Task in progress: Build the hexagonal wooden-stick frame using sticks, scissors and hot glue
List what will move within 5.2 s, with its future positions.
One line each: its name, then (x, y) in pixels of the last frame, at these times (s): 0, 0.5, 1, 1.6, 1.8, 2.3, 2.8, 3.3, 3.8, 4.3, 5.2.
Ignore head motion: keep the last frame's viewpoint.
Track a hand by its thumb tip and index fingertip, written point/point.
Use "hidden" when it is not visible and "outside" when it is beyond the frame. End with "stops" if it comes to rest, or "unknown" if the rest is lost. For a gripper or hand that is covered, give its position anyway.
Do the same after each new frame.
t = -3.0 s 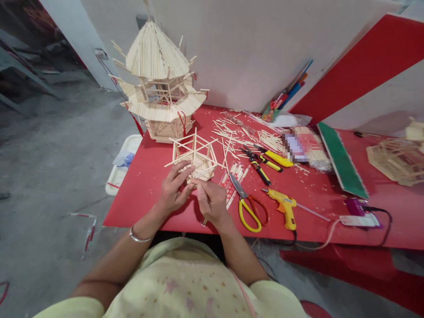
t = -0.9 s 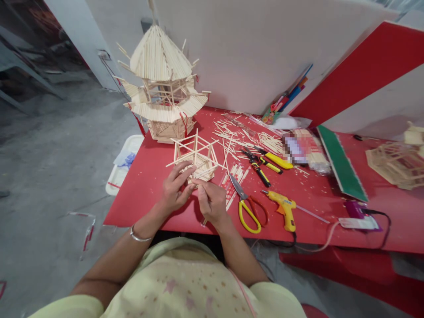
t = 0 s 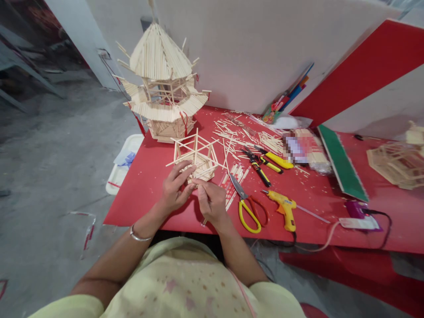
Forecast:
left hand: (194, 184)/(196, 167) (194, 184)/(196, 167) (194, 184)/(196, 167) (194, 185)/(195, 166) (193, 185)/(195, 166) (194, 187)/(192, 166) (181, 184)/(182, 172) (183, 182)/(188, 176) (185, 182)/(190, 176) (185, 181)/(189, 176) (188, 183)/(189, 171)

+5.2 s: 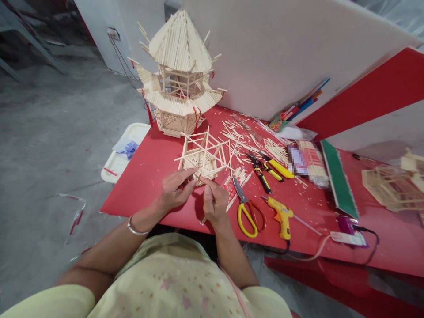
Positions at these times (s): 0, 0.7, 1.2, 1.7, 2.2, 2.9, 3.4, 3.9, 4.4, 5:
left hand: (195, 181)/(199, 169) (200, 184)/(203, 164) stops

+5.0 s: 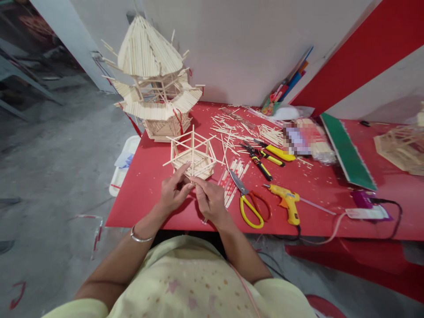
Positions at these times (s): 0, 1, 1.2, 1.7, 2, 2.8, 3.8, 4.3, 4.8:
right hand: (198, 188)/(189, 177) (198, 189)/(189, 177) (198, 188)/(189, 177) (198, 189)/(189, 177) (198, 189)/(189, 178) (197, 188)/(188, 178) (197, 188)/(189, 177) (197, 192)/(190, 178) (287, 207)/(297, 203)

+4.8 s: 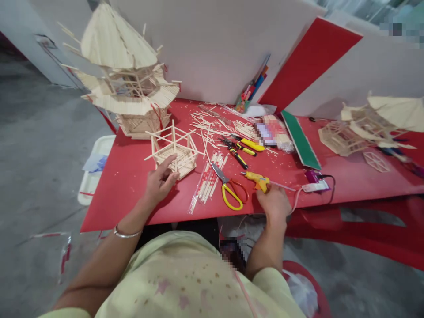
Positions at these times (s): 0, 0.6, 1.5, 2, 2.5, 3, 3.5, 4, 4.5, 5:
hexagonal wooden-stick frame: (174, 151) (171, 152) (169, 152) (170, 152) (170, 151) (169, 151) (169, 152) (163, 156) (166, 153) (165, 153)
yellow hot glue gun: (260, 180) (249, 155) (216, 129) (216, 144) (204, 153) (210, 153) (202, 127) (155, 136) (170, 129) (185, 142)
right hand: (259, 188)/(267, 183) (242, 169)/(244, 167) (216, 139)/(224, 147) (217, 145)/(220, 154) (205, 153)/(209, 159) (211, 154)/(215, 159) (206, 136)/(208, 143) (163, 141)/(160, 130) (176, 139)/(177, 123) (192, 151)/(194, 138)

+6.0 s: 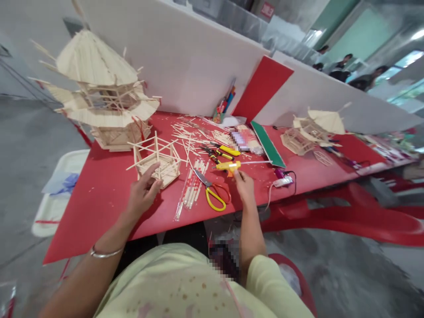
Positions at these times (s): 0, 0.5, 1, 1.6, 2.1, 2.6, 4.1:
hexagonal wooden-stick frame: (155, 161) (158, 161) (159, 160) (158, 157) (158, 159) (162, 160) (171, 165)
yellow hot glue gun: (230, 167) (234, 174) (235, 179) stops
right hand: (236, 169)/(232, 173) (235, 177)/(236, 177) (170, 183)/(163, 174) (166, 182)/(159, 177) (169, 184)/(159, 177) (170, 186)/(160, 176) (188, 186)/(187, 183)

